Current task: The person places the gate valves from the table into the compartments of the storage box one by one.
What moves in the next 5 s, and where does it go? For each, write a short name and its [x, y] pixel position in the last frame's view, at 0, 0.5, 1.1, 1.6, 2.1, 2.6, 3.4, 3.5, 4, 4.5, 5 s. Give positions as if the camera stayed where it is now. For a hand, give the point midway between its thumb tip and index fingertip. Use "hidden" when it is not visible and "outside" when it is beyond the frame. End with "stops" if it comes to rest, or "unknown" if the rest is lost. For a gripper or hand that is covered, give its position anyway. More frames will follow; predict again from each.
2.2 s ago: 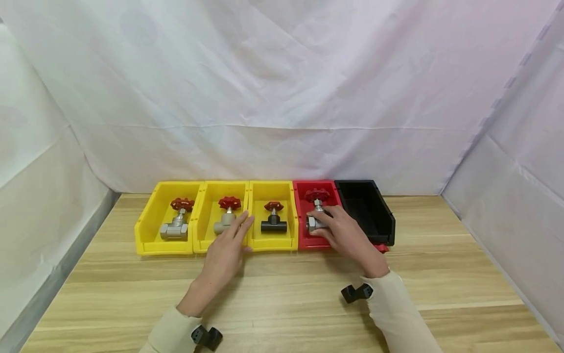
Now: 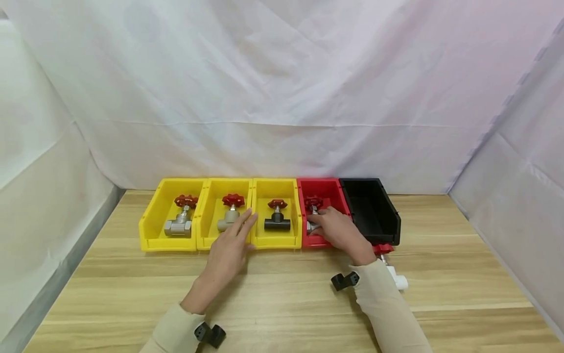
white plastic gate valve with red handwheel: [389, 269] [389, 269] [389, 269] [389, 269] [389, 269] [389, 269] [389, 269] [389, 269] [394, 287] [391, 283] [392, 283]
right hand: [307, 229] [307, 230] [308, 230] [308, 231] [314, 243] [343, 258] [379, 276] [380, 277] [381, 283] [378, 288] [380, 289]

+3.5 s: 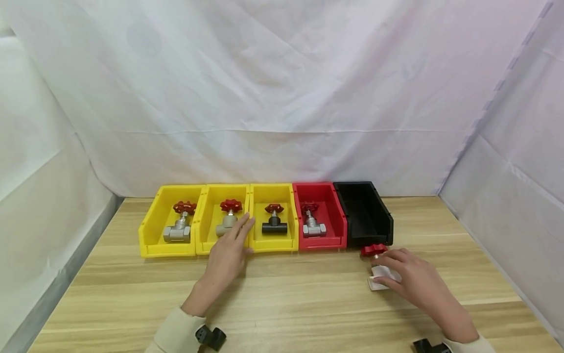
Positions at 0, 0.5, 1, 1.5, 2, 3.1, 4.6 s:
white plastic gate valve with red handwheel: [379, 269] [380, 269] [379, 268] [380, 267] [379, 266] [379, 240] [362, 213]
right hand: [375, 275] [376, 281] [373, 287] [375, 287] [375, 287] [376, 258] [359, 225]

